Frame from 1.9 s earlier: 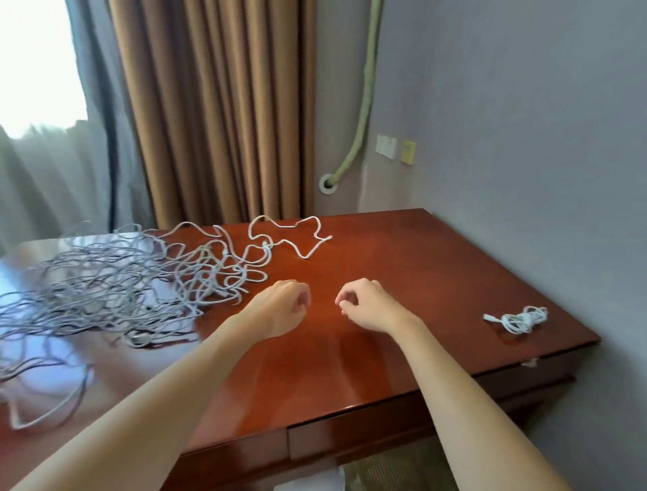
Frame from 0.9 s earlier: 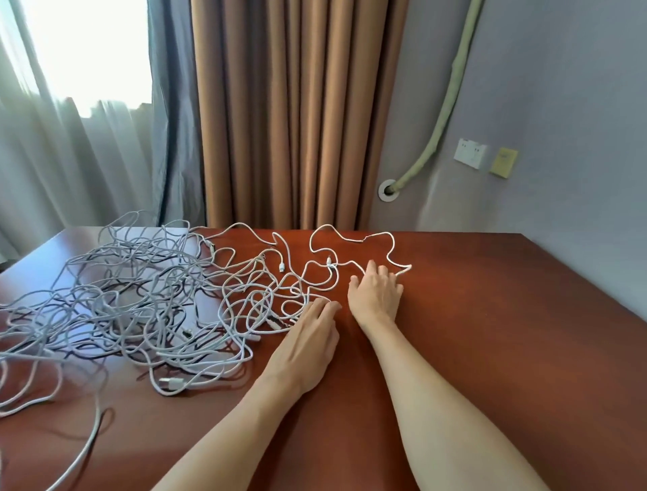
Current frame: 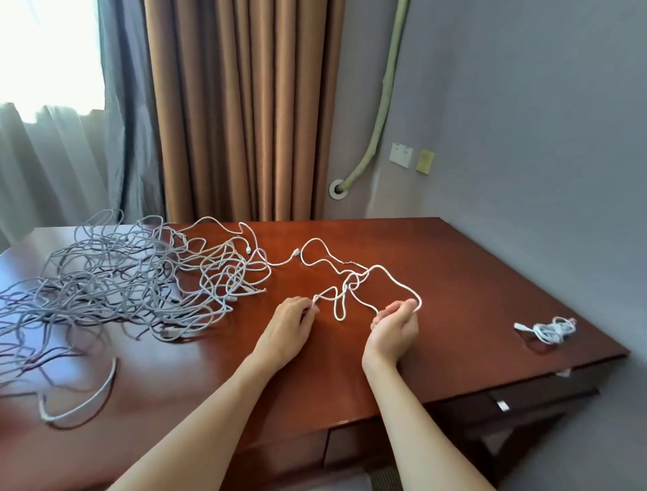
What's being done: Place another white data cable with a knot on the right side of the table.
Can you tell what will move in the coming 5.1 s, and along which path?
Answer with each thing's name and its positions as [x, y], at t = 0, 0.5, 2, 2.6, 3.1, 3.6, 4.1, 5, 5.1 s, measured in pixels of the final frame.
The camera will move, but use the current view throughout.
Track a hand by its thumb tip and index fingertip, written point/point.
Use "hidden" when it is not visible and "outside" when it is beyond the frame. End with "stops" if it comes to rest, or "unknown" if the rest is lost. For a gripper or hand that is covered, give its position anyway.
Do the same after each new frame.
white data cable: [354, 277] [335, 293] [318, 380] [290, 386] [282, 397] [253, 430] [264, 447] [259, 469] [255, 463]
left hand: [315, 306]/[314, 319] [269, 322]/[287, 326] [235, 407]/[254, 400] [231, 451]/[255, 445] [224, 473]/outside [118, 470]/[132, 487] outside outside outside
right hand: [413, 302]/[386, 314] [389, 352]/[399, 331] [305, 385]/[265, 390] [237, 452]/[224, 434] outside/[190, 430] outside [258, 462]/outside outside outside

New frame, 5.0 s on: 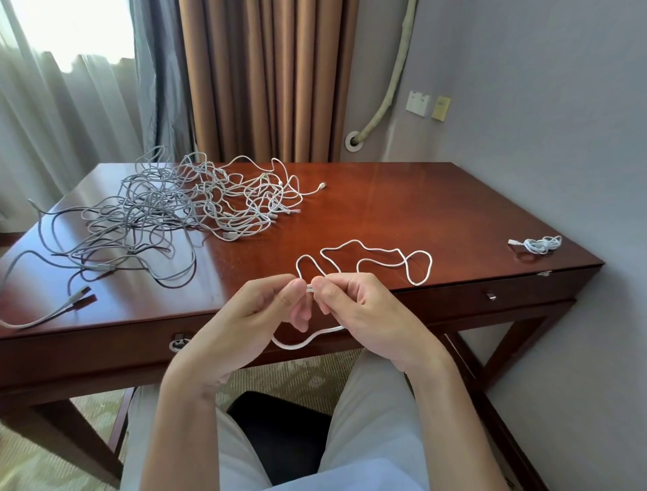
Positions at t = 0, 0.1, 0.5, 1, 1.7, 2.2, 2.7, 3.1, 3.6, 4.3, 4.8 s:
white data cable: [315, 292] [313, 286] [316, 303] [315, 275] [312, 286] [318, 279] [280, 278] [306, 293] [307, 329] [291, 337] [283, 326]
left hand: [305, 281]/[301, 321] [292, 277]/[290, 314] [304, 291]/[311, 316] [300, 272]/[306, 295] [304, 277]/[319, 297] [276, 243]/[279, 277] [242, 261]/[247, 270] [260, 252]/[265, 272] [305, 257]/[296, 278] [293, 287]/[309, 281] [264, 276]/[261, 279]
right hand: [312, 276]/[332, 319] [321, 271]/[332, 318] [320, 289]/[337, 322] [328, 261]/[329, 300] [315, 271]/[320, 307] [322, 267]/[322, 313] [273, 295]/[272, 278] [327, 254]/[312, 292] [318, 264]/[304, 271] [303, 260]/[277, 261] [283, 266]/[266, 272]

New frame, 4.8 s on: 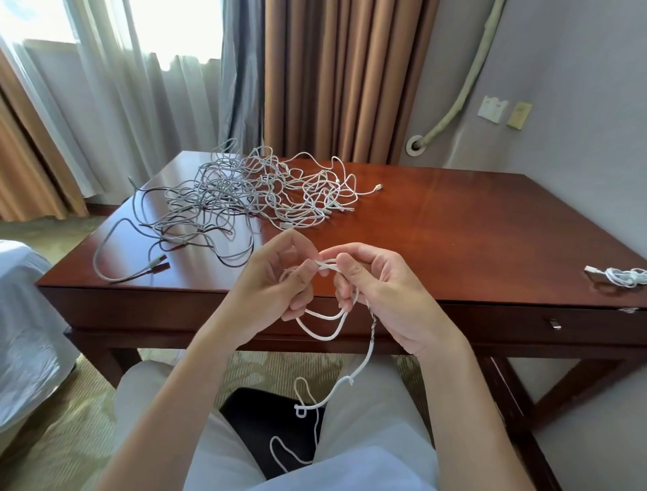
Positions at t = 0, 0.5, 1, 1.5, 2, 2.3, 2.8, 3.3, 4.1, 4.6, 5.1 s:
white data cable: [329, 314] [327, 321] [343, 315] [353, 315] [345, 308] [344, 308] [336, 313] [336, 310] [344, 307] [332, 312] [325, 323]
left hand: [317, 264]/[314, 267] [332, 282]/[329, 286] [339, 275]/[313, 301] [345, 263]/[319, 292] [331, 270]/[303, 292] [338, 261]/[315, 287] [335, 266]/[310, 293] [350, 271]/[324, 297] [334, 238]/[325, 272] [342, 247]/[326, 272] [339, 238]/[309, 277]
right hand: [336, 258]/[319, 262] [331, 272]/[318, 275] [356, 267]/[353, 292] [364, 278]/[354, 279] [384, 264]/[382, 274] [360, 279]/[340, 291] [352, 273]/[371, 298] [351, 272]/[363, 303] [360, 251]/[361, 292] [343, 251]/[348, 294] [334, 255]/[333, 293]

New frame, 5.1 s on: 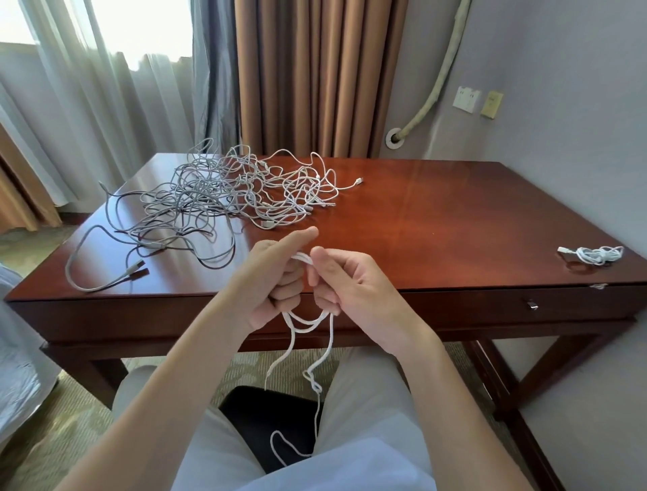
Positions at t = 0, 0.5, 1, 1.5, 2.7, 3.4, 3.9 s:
white data cable: [307, 318] [301, 301] [305, 286] [311, 303] [312, 311] [315, 275] [306, 285]
left hand: [318, 233]/[288, 273] [298, 240]/[262, 261] [286, 235]/[254, 266] [321, 234]/[264, 265] [311, 247]/[269, 275] [304, 246]/[278, 272] [299, 224]/[263, 261]
right hand: [312, 250]/[314, 288] [281, 324]/[279, 295] [337, 248]/[328, 291] [322, 256]/[329, 291] [315, 259]/[334, 296] [332, 236]/[354, 279] [317, 238]/[341, 278]

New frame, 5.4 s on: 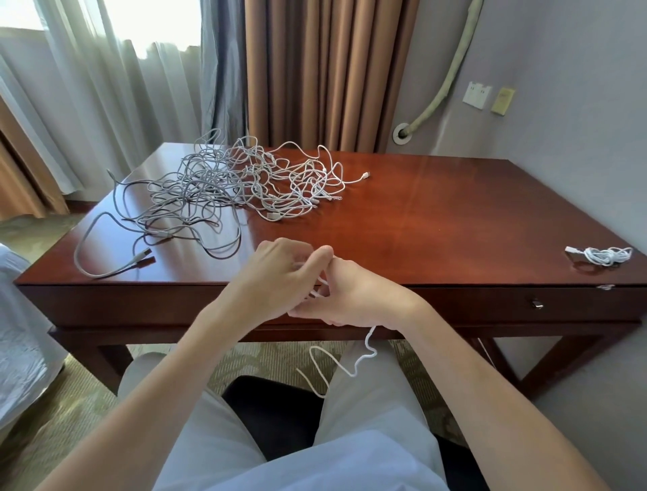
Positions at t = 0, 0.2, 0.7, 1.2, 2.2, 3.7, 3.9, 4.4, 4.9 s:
white data cable: [317, 292] [319, 292] [314, 298] [292, 266] [317, 293] [306, 279] [323, 289] [314, 298] [307, 255]
left hand: [329, 245]/[322, 278] [321, 245]/[301, 290] [311, 238]/[291, 299] [284, 230]/[259, 266] [309, 234]/[285, 284] [305, 230]/[273, 276] [319, 231]/[303, 290] [316, 240]/[288, 287] [277, 203]/[289, 260]
right hand: [286, 306]/[289, 272] [289, 312]/[298, 275] [326, 246]/[334, 273] [280, 295]/[285, 309] [306, 266]/[313, 264] [320, 256]/[322, 255] [329, 246]/[328, 246] [321, 285]/[318, 288] [317, 294]/[309, 308]

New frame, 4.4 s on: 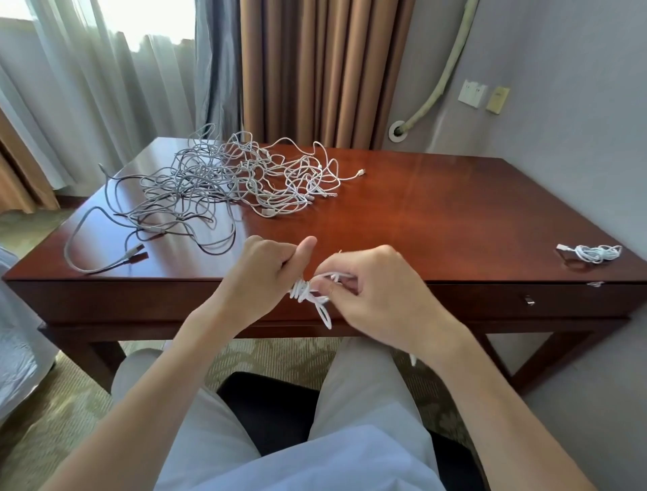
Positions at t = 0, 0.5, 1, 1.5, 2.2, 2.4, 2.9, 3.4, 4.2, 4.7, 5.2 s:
white data cable: [308, 294] [302, 250] [320, 289] [314, 300] [310, 273] [316, 294] [323, 280] [318, 269] [313, 266] [311, 255] [319, 275]
left hand: [310, 236]/[282, 283] [272, 198]/[284, 256] [312, 219]/[314, 284] [316, 234]/[294, 278] [304, 226]/[287, 270] [293, 224]/[305, 283] [323, 269]/[305, 242] [300, 254]/[305, 244] [298, 233]/[304, 238] [304, 232]/[303, 238] [311, 243]/[314, 247]
right hand: [315, 280]/[313, 284] [311, 290]/[303, 304] [324, 263]/[324, 269] [293, 276]/[311, 284] [298, 286]/[315, 297] [306, 269]/[315, 275] [326, 251]/[330, 264] [325, 248]/[328, 257] [316, 249]/[312, 235] [317, 252]/[323, 257] [300, 249]/[320, 227]

